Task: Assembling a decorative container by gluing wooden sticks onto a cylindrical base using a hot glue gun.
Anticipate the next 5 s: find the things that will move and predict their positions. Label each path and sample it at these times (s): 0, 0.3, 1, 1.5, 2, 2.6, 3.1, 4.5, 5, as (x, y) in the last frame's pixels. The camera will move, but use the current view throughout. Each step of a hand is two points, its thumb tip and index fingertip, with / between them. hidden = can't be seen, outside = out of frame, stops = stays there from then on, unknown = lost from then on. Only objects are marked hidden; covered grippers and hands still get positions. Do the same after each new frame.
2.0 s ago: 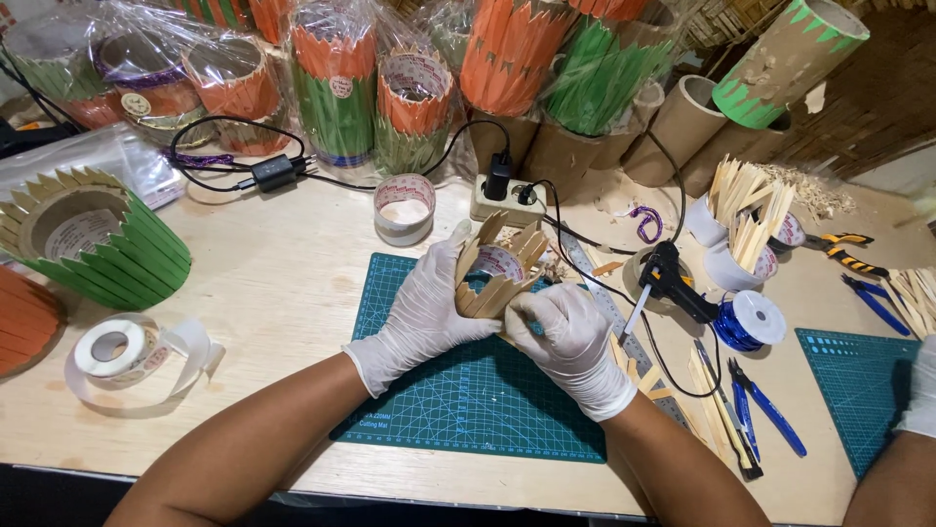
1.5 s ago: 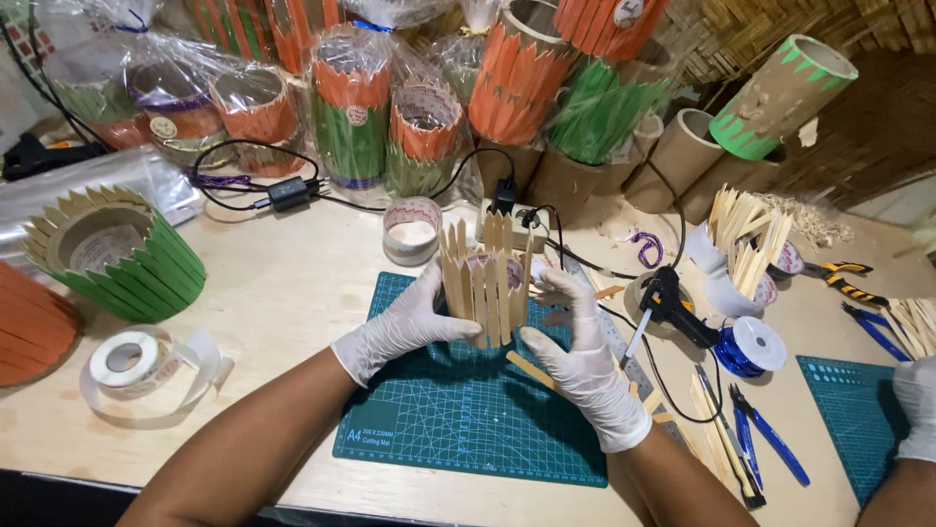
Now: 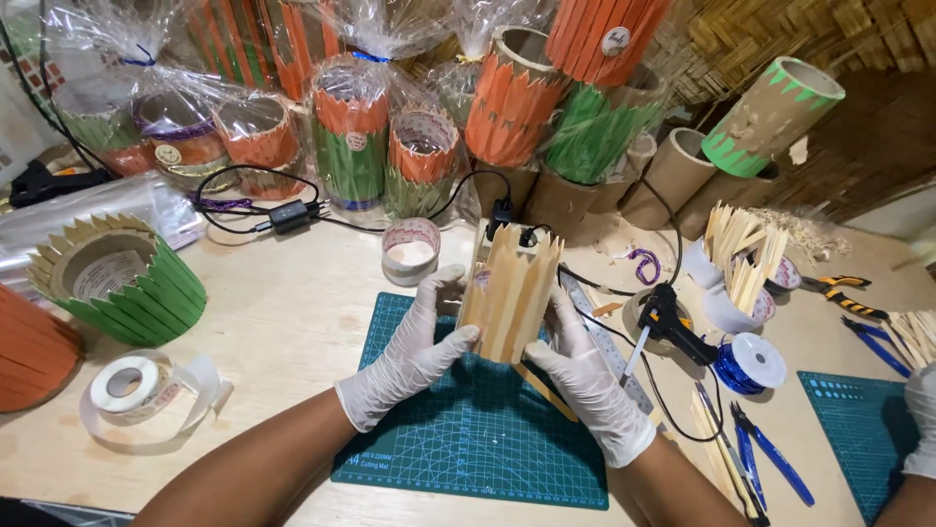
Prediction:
wooden stick container with tape-core base: (509, 297) (502, 289) (482, 302) (482, 308) (494, 325) (523, 286) (531, 293) (552, 335) (552, 337)
left hand: (478, 328)/(463, 267) (483, 332)/(463, 263) (485, 334)/(465, 267) (495, 342)/(466, 279) (519, 374)/(513, 271) (505, 296)/(491, 224) (524, 324)/(517, 217) (527, 368)/(548, 243) (535, 335)/(540, 259)
right hand: (513, 344)/(542, 267) (506, 349)/(544, 272) (492, 362)/(526, 281) (491, 365)/(526, 281) (519, 352)/(510, 306) (621, 363)/(624, 342) (625, 374)/(625, 342) (593, 341)/(563, 322) (609, 337)/(576, 328)

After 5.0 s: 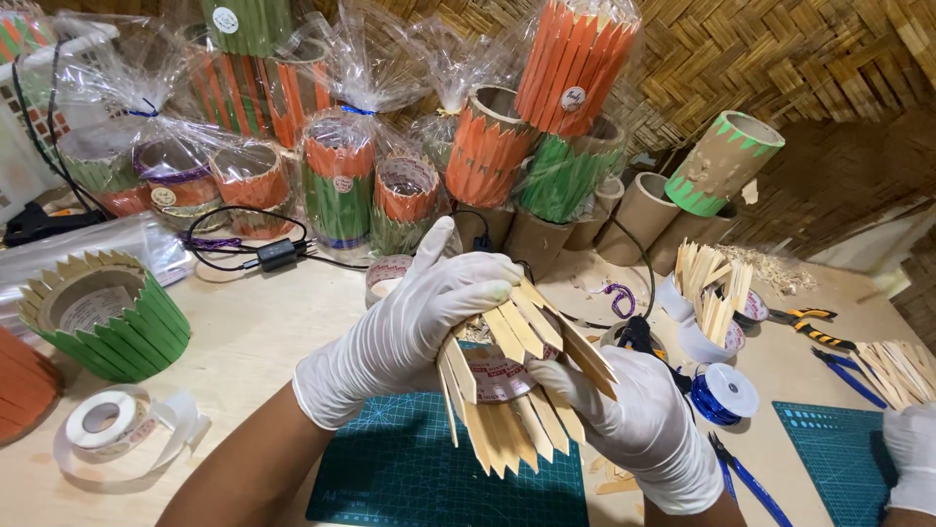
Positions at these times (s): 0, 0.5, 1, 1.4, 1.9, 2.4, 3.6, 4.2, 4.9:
wooden stick container with tape-core base: (519, 369) (516, 364) (526, 328) (532, 312) (498, 250) (559, 231) (735, 227) (501, 212) (468, 180)
pointed wooden stick: hidden hidden (492, 441) (498, 434) (526, 370) (498, 370) (474, 414) stops
left hand: (504, 367)/(505, 295) (510, 379)/(512, 285) (501, 395)/(528, 267) (535, 350)/(523, 272) (422, 204)/(476, 212) (460, 229)/(504, 208) (457, 350)/(460, 283) (484, 246)/(482, 213) (455, 209)/(473, 184)
right hand: (576, 369)/(542, 361) (570, 369)/(540, 357) (546, 379)/(545, 354) (555, 314)/(551, 293) (559, 289)/(541, 251) (579, 283)/(570, 211) (793, 292)/(731, 235) (617, 230)/(544, 221) (519, 282)/(525, 264)

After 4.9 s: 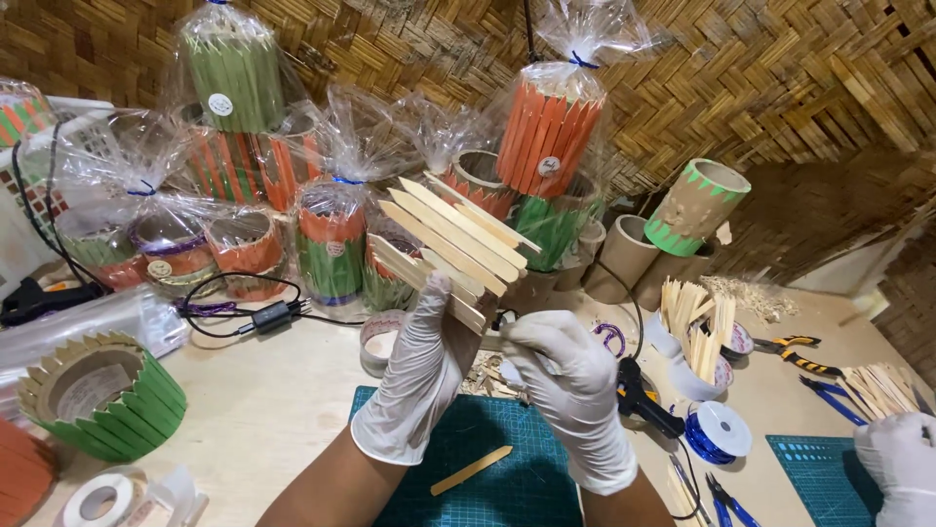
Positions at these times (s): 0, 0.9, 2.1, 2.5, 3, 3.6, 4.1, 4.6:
wooden stick container with tape-core base: (453, 249) (462, 261) (464, 256) (470, 262) (476, 266) (464, 258) (500, 268) (512, 277)
left hand: (441, 280)/(458, 249) (491, 301)/(465, 252) (491, 302)/(450, 247) (501, 317)/(456, 257) (491, 302)/(456, 252) (490, 297)/(445, 239) (515, 317)/(462, 238) (528, 337)/(457, 232)
right hand: (506, 348)/(511, 332) (519, 336)/(518, 327) (512, 350)/(521, 323) (518, 339)/(520, 330) (526, 332)/(525, 340) (644, 330)/(651, 341) (544, 342)/(536, 326) (541, 330)/(546, 321)

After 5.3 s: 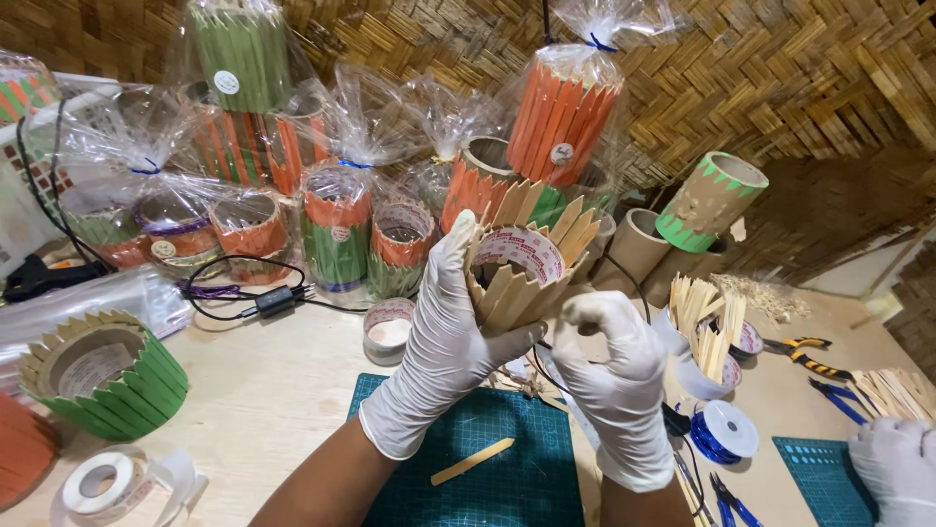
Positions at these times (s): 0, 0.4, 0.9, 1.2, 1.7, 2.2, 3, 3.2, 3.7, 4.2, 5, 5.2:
wooden stick container with tape-core base: (529, 263) (494, 253) (494, 251) (503, 267) (481, 241) (472, 242) (499, 276) (495, 268) (516, 271) (501, 263) (515, 260) (522, 267)
left hand: (543, 331)/(461, 223) (506, 302)/(459, 203) (479, 285)/(473, 226) (486, 298)/(488, 240) (452, 260)/(473, 233) (460, 275)/(454, 242) (501, 310)/(474, 242) (490, 301)/(483, 265) (497, 295)/(514, 258) (495, 297)/(480, 234) (456, 206)/(522, 230) (529, 346)/(468, 216)
right hand: (569, 320)/(567, 323) (613, 354)/(613, 350) (608, 351)/(608, 347) (558, 352)/(565, 311) (569, 357)/(574, 352) (562, 349)/(572, 337) (547, 337)/(564, 331) (561, 344)/(566, 337) (562, 335)/(579, 332) (567, 342)/(565, 337) (574, 360)/(587, 352) (584, 357)/(587, 354)

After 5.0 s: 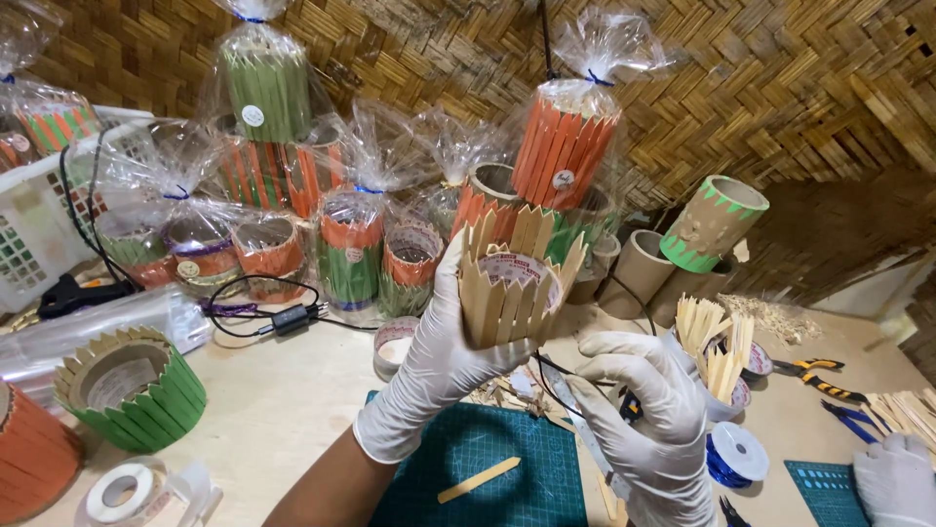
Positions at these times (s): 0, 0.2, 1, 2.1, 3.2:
wooden stick container with tape-core base: (516, 281) (522, 288) (503, 300) (512, 286) (515, 341)
left hand: (460, 230)/(523, 252) (528, 364)/(471, 239) (490, 334)/(491, 264) (516, 351)/(527, 300) (457, 314)/(462, 290)
right hand: (572, 378)/(585, 369) (581, 374)/(585, 371) (564, 372)/(562, 331) (556, 380)/(543, 351) (621, 473)/(623, 455)

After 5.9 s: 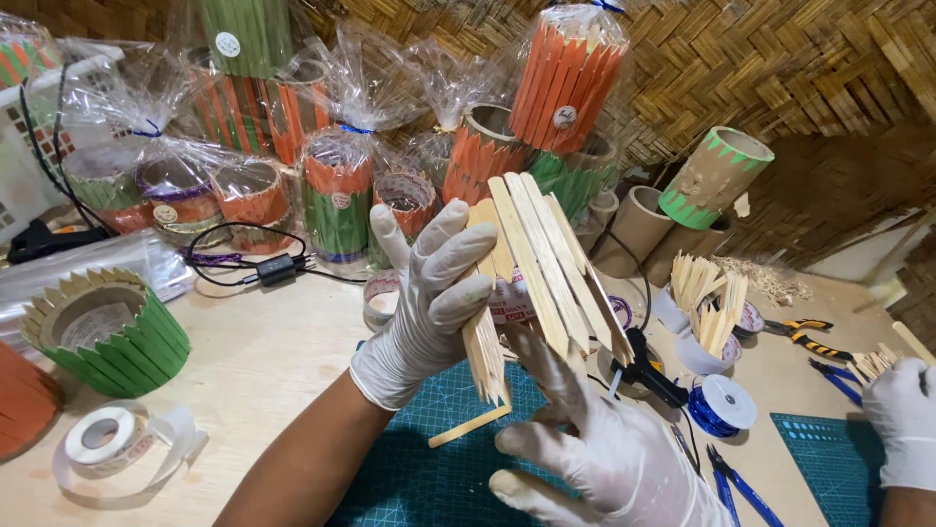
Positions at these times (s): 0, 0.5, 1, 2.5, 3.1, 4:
left hand: (504, 286)/(494, 286) (514, 296)/(510, 301) (509, 291)/(502, 297) (491, 281)/(493, 302) (503, 281)/(508, 296) (519, 279)/(523, 264)

